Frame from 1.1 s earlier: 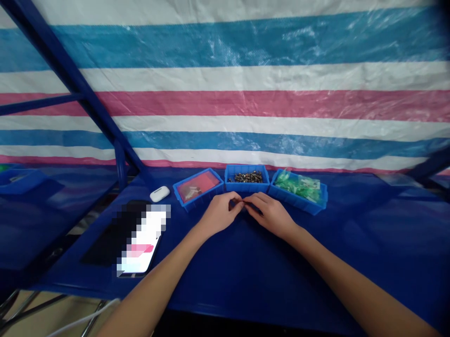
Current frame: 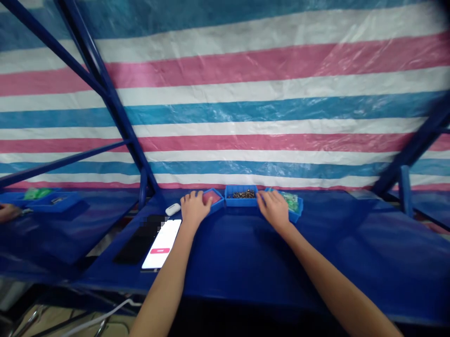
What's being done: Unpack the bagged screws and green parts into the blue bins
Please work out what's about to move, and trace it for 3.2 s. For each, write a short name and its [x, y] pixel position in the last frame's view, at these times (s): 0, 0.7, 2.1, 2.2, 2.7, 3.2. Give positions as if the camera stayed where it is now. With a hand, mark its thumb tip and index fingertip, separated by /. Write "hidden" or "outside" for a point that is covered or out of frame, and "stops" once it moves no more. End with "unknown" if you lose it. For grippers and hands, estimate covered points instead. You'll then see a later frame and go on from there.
blue plastic bin: [210, 199] [207, 216] [205, 208] [204, 208] [188, 212] [189, 213]
blue plastic bin: [287, 204] [281, 211] [275, 209] [271, 210] [274, 212] [282, 213]
bunch of red bags of screws: [210, 198] [208, 214] [229, 230] [225, 230] stops
bunch of green bags of parts: [288, 199] [282, 210] [259, 237] [259, 240] [258, 248] [258, 248]
left hand: [210, 197]/[202, 193] [213, 228]/[202, 211] [203, 234]/[214, 215] [201, 234]/[212, 213] [196, 232]/[188, 211] [198, 231]/[187, 212]
right hand: [259, 197]/[259, 194] [281, 223]/[296, 208] [284, 237]/[274, 221] [283, 238]/[270, 222] [286, 239]/[274, 222] [294, 238]/[290, 215]

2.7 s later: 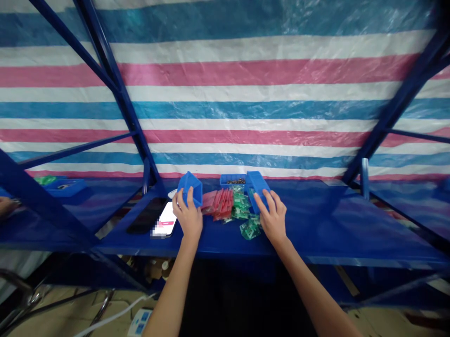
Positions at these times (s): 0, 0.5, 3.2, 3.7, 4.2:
blue plastic bin: [257, 189] [264, 190] [277, 196] stops
left hand: [196, 206]/[191, 189] [198, 206]/[189, 189] [202, 205]/[198, 197] [201, 204]/[196, 195] [212, 205]/[210, 195]
right hand: [266, 209]/[256, 195] [272, 208]/[268, 189] unknown

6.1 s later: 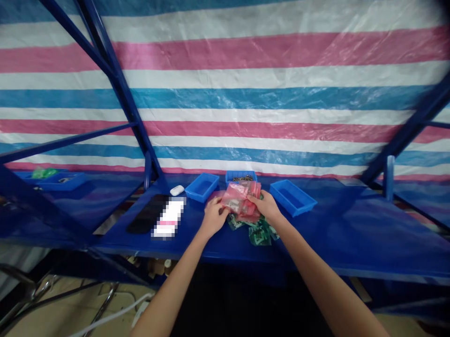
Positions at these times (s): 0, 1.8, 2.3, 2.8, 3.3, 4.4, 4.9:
bunch of red bags of screws: [241, 200] [243, 201] [235, 202] [235, 204] [232, 203] [236, 201] [239, 202]
bunch of green bags of parts: [259, 229] [259, 229] [259, 229] [264, 217] [261, 212] [265, 219] [264, 219]
right hand: [251, 194]/[253, 194] [250, 220]/[262, 185] [256, 230]/[251, 199] [261, 210]/[254, 196] [264, 188]/[266, 174] [250, 198]/[249, 200] [275, 200]/[274, 202]

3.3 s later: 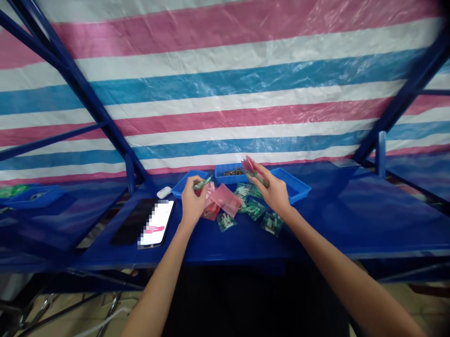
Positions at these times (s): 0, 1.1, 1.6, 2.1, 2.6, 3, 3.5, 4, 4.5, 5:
bunch of red bags of screws: [221, 200] [225, 198] [229, 198] [233, 197] [226, 201] [212, 192] [215, 194] [212, 195] [208, 193] [232, 196]
bunch of green bags of parts: [252, 207] [257, 214] [257, 213] [251, 213] [250, 208] [245, 200] [249, 203] [249, 214] stops
left hand: [205, 187]/[203, 181] [233, 208]/[225, 187] [243, 216]/[228, 201] [236, 209]/[226, 189] [231, 207]/[226, 193] [217, 191]/[215, 179] [209, 190]/[208, 184] [205, 194]/[208, 192] [200, 196]/[203, 194] [206, 208]/[219, 193]
right hand: [254, 180]/[255, 164] [240, 192]/[240, 194] [266, 192]/[266, 193] [251, 204]/[254, 199] [247, 201]/[244, 193] [251, 180]/[252, 171] [255, 192]/[257, 183] [223, 208]/[224, 185] [223, 194]/[216, 182] [259, 193]/[241, 187]

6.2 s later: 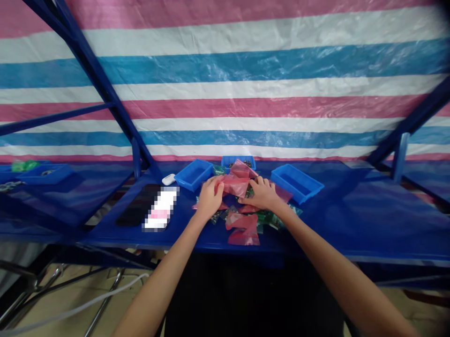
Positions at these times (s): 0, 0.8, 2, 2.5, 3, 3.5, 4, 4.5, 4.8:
bunch of red bags of screws: [238, 185] [230, 186] [233, 187] [228, 186] [232, 161] [229, 142] [233, 149] stops
bunch of green bags of parts: [267, 218] [267, 218] [261, 210] [263, 209] [271, 207] [266, 201] [273, 207] [270, 204] [270, 204]
left hand: [221, 184]/[224, 176] [233, 210]/[219, 179] [225, 206]/[221, 188] [235, 209]/[229, 183] [240, 190]/[232, 167] [234, 191]/[228, 173] [236, 193]/[236, 177] [226, 187]/[227, 173] [215, 186]/[217, 175]
right hand: [240, 200]/[249, 184] [250, 163]/[249, 159] [258, 212]/[253, 197] [238, 189]/[238, 174] [239, 196]/[240, 182] [248, 178]/[254, 163] [245, 188]/[244, 181] [241, 171]/[238, 148] [243, 167]/[242, 144]

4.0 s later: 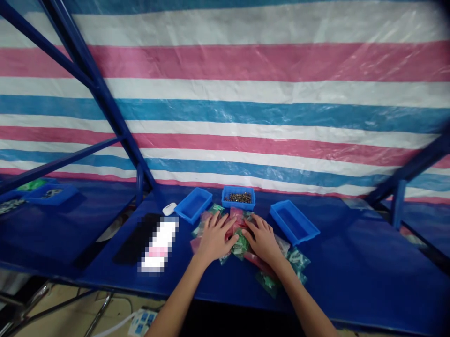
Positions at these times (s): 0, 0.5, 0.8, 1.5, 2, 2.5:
blue bin of loose screws: [238, 198] [237, 197] [238, 194] [245, 210] [235, 208] [232, 214]
left hand: [237, 236]/[237, 218] [227, 231]/[229, 215] [216, 230]/[219, 218] [229, 238]/[228, 232] [233, 239]/[229, 217] [235, 241]/[231, 222]
right hand: [245, 230]/[245, 220] [243, 208]/[240, 183] [244, 205]/[244, 182] [255, 222]/[246, 202] [249, 216]/[232, 207] [245, 230]/[229, 226]

